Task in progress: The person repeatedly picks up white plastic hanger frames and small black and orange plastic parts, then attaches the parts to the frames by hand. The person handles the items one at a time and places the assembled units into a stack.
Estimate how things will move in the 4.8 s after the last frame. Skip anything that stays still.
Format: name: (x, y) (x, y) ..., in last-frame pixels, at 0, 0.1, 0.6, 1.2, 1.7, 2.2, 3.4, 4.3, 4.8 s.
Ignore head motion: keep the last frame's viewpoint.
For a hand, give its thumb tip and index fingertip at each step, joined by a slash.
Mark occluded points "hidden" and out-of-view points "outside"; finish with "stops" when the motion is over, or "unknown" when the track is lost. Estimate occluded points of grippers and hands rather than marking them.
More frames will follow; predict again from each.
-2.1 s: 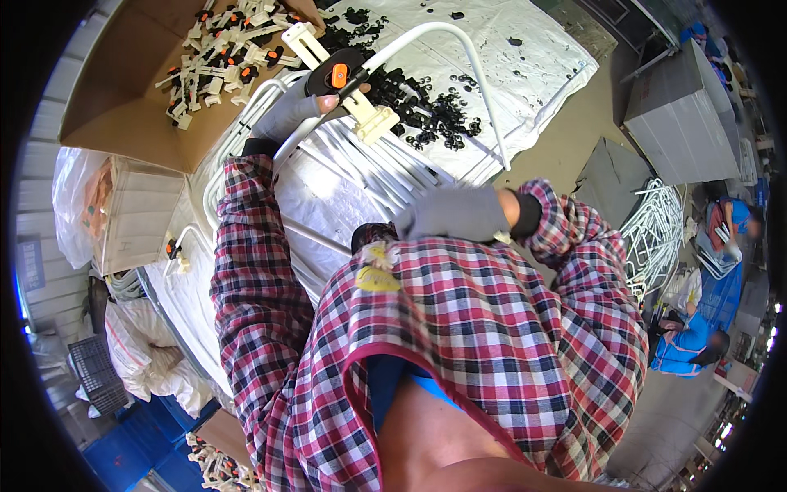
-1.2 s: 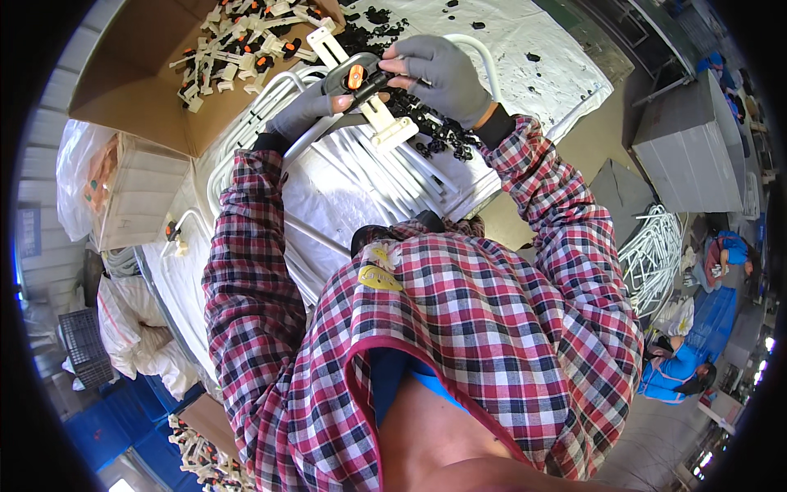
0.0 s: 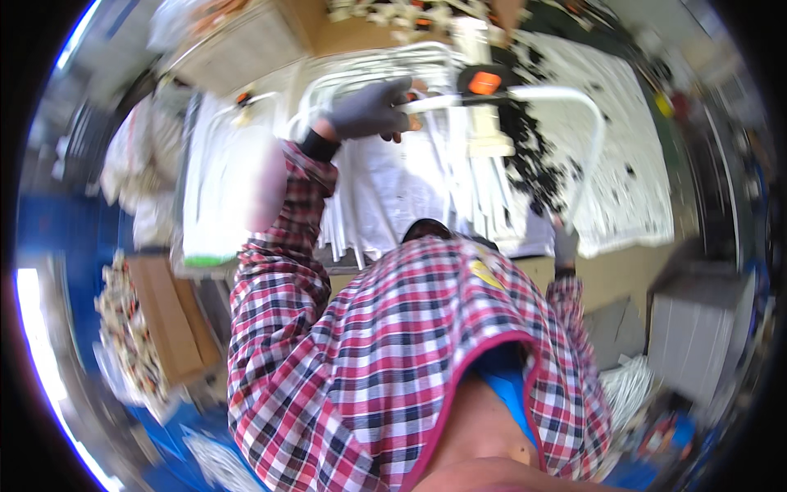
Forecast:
white U-shaped tube frame with bracket: (482, 95) (478, 87) (146, 71) (215, 115) (210, 148) stops
white U-shaped tube frame: hidden hidden hidden hidden hidden (359, 45) (265, 88) (324, 145) (281, 138)
cream and black bracket with orange knob: hidden hidden hidden (493, 9) (493, 9) (493, 9) (493, 9) (533, 5) (586, 121)
left hand: (420, 124)/(427, 98) (385, 131)/(382, 111) (275, 126)/(253, 117) (286, 159)/(277, 151) (214, 15)/(107, 48) (346, 57)/(350, 56) (264, 98)/(265, 88) (324, 155)/(325, 134) (280, 142)/(286, 131)
right hand: (555, 215)/(554, 221) (562, 213)/(557, 228) (391, 200)/(381, 176) (489, 125)/(484, 139) (552, 124)/(519, 136) (540, 177)/(541, 176) (536, 163)/(539, 155) (529, 23)/(542, 22) (616, 132)/(611, 127)

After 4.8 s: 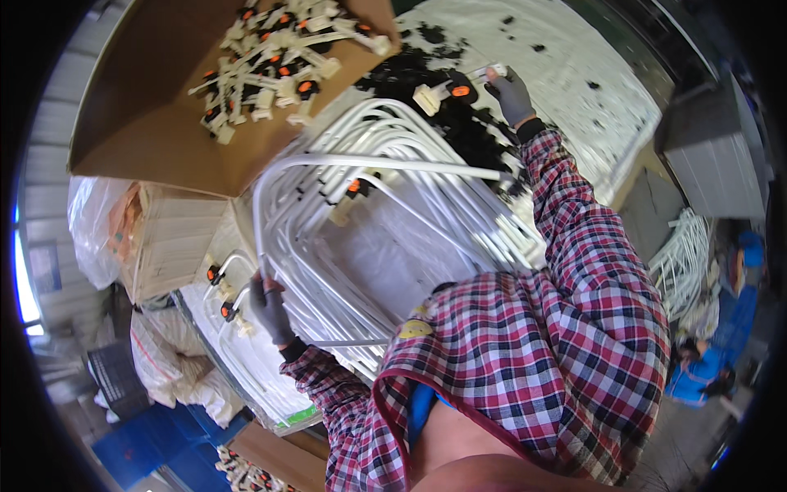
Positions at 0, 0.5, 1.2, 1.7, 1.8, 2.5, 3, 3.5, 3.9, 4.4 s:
white U-shaped tube frame: (266, 276) (247, 254) (372, 157) (262, 237) (251, 248) (245, 231) (369, 183) (416, 169) (407, 192) (396, 186)
cream and black bracket with orange knob: (459, 89) (491, 159) (372, 157) (257, 244) (248, 259) (239, 238) (365, 174) (420, 170) (401, 192) (392, 179)
small black plastic ring: hidden hidden hidden hidden hidden (493, 169) (472, 166) (435, 161) hidden hidden
left hand: (266, 279)/(266, 269) (247, 257)/(250, 249) (375, 174)/(371, 157) (270, 248)/(264, 245) (261, 261)/(255, 257) (252, 239)/(248, 224) (372, 207)/(381, 150) (417, 191)/(427, 142) (401, 235)/(403, 159) (394, 222)/(394, 155)
right hand: (490, 70)/(486, 69) (500, 125)/(487, 129) (393, 98)/(368, 80) (471, 136)/(480, 131) (473, 147)/(482, 137) (485, 183)/(487, 173) (411, 146)/(419, 139) (490, 198)/(499, 179) (499, 199)/(505, 195) (482, 187)/(483, 186)

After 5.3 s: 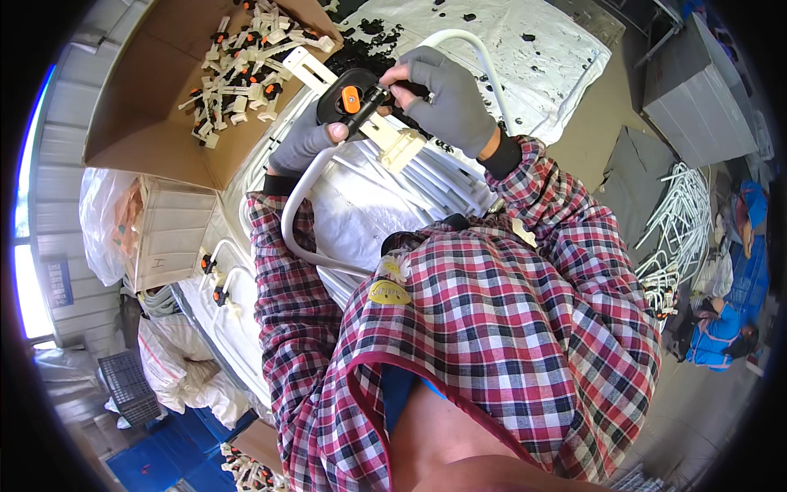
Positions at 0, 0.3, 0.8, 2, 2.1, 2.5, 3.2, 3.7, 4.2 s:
white U-shaped tube frame: (359, 118) (353, 122) (352, 124) (215, 310) (218, 304) (213, 309) (188, 290) (175, 296) (175, 296)
cream and black bracket with orange knob: (349, 100) (344, 103) (344, 106) (210, 307) (213, 302) (209, 306) (185, 287) (173, 293) (173, 293)
left hand: (350, 131)/(377, 85) (347, 131)/(372, 83) (355, 128)/(371, 86) (286, 315)/(282, 316) (298, 313)/(287, 311) (288, 310)/(291, 314) (264, 290)/(255, 289) (254, 234)/(237, 227) (244, 214)/(233, 211)
right hand: (396, 94)/(388, 78) (393, 99)/(381, 85) (384, 95)/(391, 79) (419, 196)/(420, 188) (420, 197)/(420, 189) (418, 207)/(418, 198) (417, 215)/(420, 206) (427, 175)/(431, 159) (382, 207)/(381, 191)

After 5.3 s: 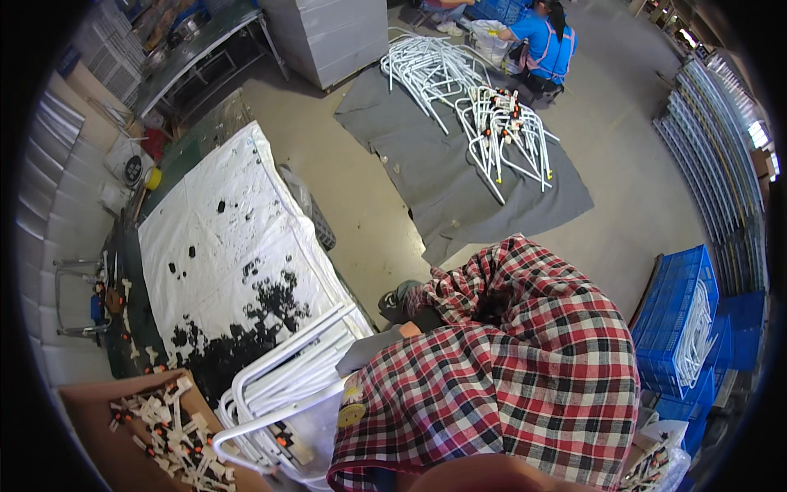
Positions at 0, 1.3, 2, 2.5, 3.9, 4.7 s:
white U-shaped tube frame: (234, 458) (215, 418) outside outside (288, 484) (345, 487)
cream and black bracket with orange knob: (164, 369) (164, 369) (164, 369) (164, 369) (164, 369) (208, 320)
small black plastic ring: hidden hidden (307, 296) hidden (189, 361) hidden
left hand: (273, 470)/(269, 471) (219, 422)/(228, 426) outside outside (297, 466)/(249, 480) (351, 491)/(349, 489)
right hand: (350, 385)/(351, 373) (352, 232)/(349, 224) (310, 294)/(306, 293) (303, 282)/(302, 276) (201, 375)/(199, 355) (188, 348)/(197, 348)

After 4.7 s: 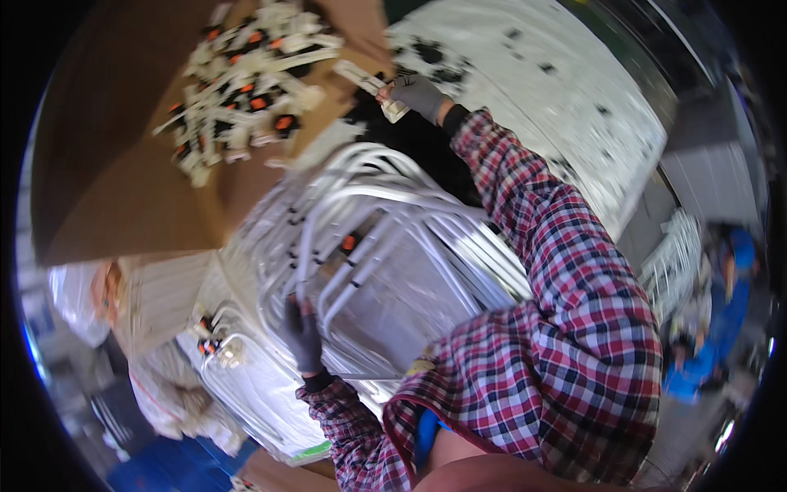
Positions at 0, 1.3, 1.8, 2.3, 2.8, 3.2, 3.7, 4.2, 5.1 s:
white U-shaped tube frame: (301, 293) (255, 319) (392, 196) (609, 275) (612, 291) (629, 311) (597, 247) (450, 200) (301, 216)
cream and black bracket with orange knob: (386, 93) (570, 203) (617, 281) (710, 354) (711, 361) (668, 346) (640, 274) (496, 208) (313, 198)
left hand: (302, 301)/(300, 296) (271, 316)/(256, 303) (404, 200)/(394, 160) (604, 283)/(634, 242) (602, 296)/(640, 253) (617, 324)/(653, 285) (582, 270)/(599, 238) (455, 219)/(446, 183) (312, 224)/(295, 202)
right hand: (380, 96)/(378, 102) (545, 205)/(539, 198) (591, 273)/(589, 259) (692, 333)/(683, 320) (680, 341)/(691, 318) (698, 370)/(732, 311) unknown

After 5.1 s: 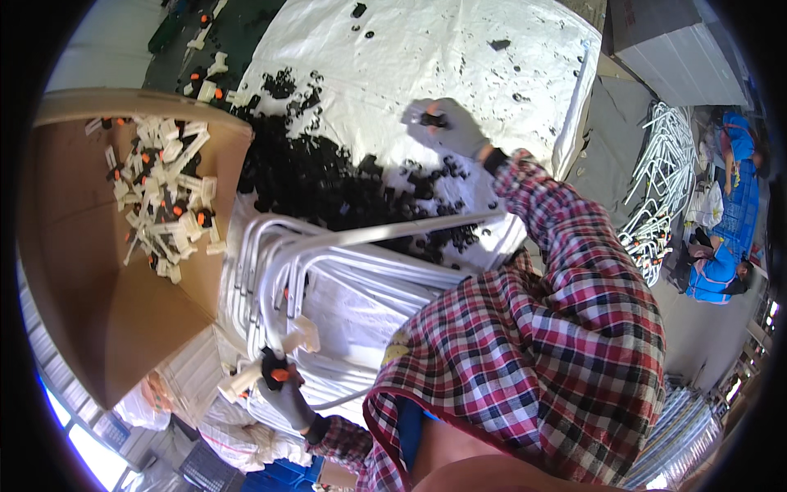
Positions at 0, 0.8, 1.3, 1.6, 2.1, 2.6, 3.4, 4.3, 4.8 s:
white U-shaped tube frame: (277, 359) (269, 368) (399, 374) (404, 336) (384, 366) (392, 296) (392, 278) (428, 253) (223, 313)
cream and black bracket with orange knob: (274, 370) (265, 378) (389, 376) (391, 345) (371, 379) (374, 296) (371, 274) (458, 304) (232, 306)
small black plastic ring: (429, 119) (515, 217) (418, 342) (413, 328) (406, 303) (400, 279) hidden hidden hidden
left hand: (287, 363)/(267, 349) (281, 372)/(251, 354) (408, 410)/(391, 318) (422, 361)/(387, 296) (398, 412)/(360, 332) (403, 336)/(374, 249) (401, 315)/(381, 255) (467, 343)/(464, 256) (365, 416)/(344, 444)
right hand: (432, 132)/(430, 118) (515, 229)/(512, 200) (429, 324)/(421, 324) (553, 77)/(539, 60) (530, 115)/(535, 112) (444, 253)/(431, 248) (400, 258)/(401, 224) (576, 227)/(575, 225) (469, 200)/(486, 213)

